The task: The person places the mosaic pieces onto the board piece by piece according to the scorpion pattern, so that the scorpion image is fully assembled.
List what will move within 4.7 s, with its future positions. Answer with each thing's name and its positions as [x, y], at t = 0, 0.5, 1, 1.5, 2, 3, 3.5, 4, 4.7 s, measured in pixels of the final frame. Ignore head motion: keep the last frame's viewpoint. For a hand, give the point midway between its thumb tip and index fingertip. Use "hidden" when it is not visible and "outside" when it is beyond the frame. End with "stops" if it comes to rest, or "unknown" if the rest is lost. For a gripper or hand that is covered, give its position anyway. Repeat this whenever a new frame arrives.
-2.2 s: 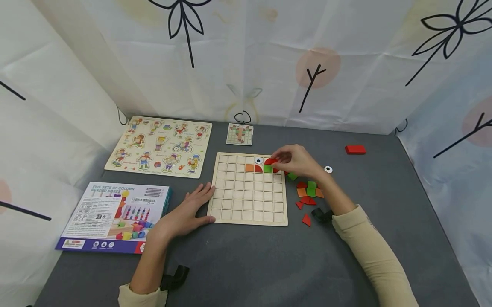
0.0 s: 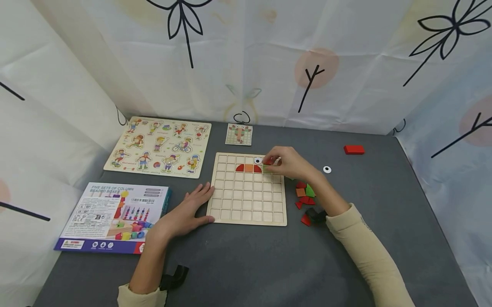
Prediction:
green square tile: hidden [291, 175] [292, 174] [284, 171] [263, 169] [231, 167] stops
right hand: [263, 168] [289, 176] [292, 175] [282, 174] [260, 171] [228, 167] [227, 168] [241, 166] [282, 168]

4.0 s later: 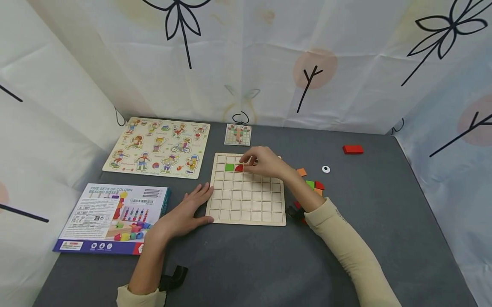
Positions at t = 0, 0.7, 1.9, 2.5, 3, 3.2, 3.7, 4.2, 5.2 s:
red quarter-circle tile: [285, 170] [285, 169] [290, 170] [266, 160] [243, 159] [236, 159] [231, 158] stops
right hand: [240, 166] [281, 168] [289, 172] [265, 162] [242, 160] [233, 161] [229, 160] [228, 160] [258, 165]

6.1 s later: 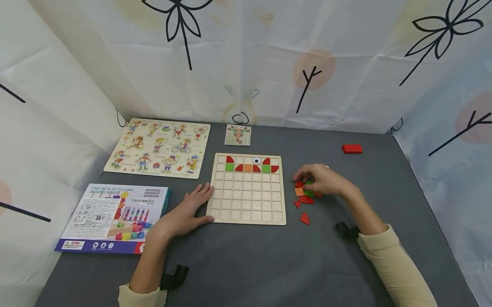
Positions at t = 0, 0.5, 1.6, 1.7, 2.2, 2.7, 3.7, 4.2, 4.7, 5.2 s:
red quarter-circle tile: [299, 184] [298, 183] [252, 171] [245, 171] [223, 166] stops
right hand: [299, 185] [298, 184] [251, 173] [245, 173] [221, 168] [218, 167] [218, 166] [239, 166] [273, 173] [308, 184]

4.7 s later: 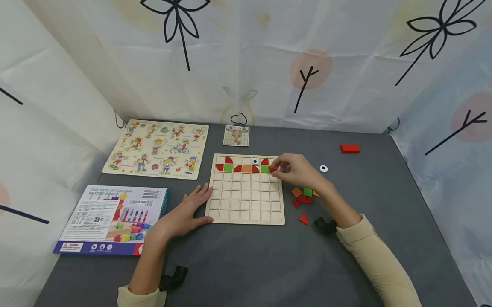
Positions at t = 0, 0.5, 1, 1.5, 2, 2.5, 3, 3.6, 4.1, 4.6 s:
green square tile: [309, 184] [309, 184] [309, 184] [304, 181] [277, 177] [250, 174] [239, 176] stops
right hand: [272, 173] [306, 184] [310, 185] [305, 182] [276, 180] [248, 176] [236, 178] [233, 179] [241, 179] [269, 183]

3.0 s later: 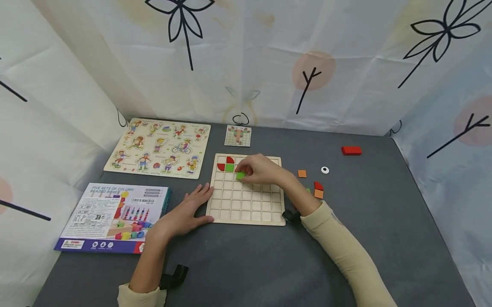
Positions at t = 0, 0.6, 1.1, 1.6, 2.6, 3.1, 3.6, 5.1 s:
green square tile: [308, 190] [308, 190] [308, 190] [308, 190] [306, 192] [301, 188] [273, 182] [257, 178]
right hand: [237, 178] [234, 179] [243, 179] [270, 183] [306, 194] [300, 190] [271, 183] [260, 178]

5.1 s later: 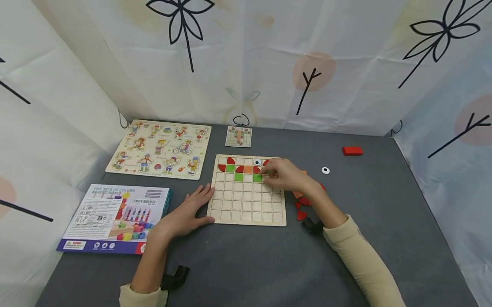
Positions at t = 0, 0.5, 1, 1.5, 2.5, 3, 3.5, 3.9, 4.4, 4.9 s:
round white eye tile: [325, 171] [325, 171] [325, 171] [325, 170] [300, 169] [269, 170] [248, 164] [243, 161] stops
right hand: [261, 179] [290, 173] [317, 170] [323, 172] [297, 171] [267, 171] [245, 165] [240, 161] [236, 161] [235, 161]

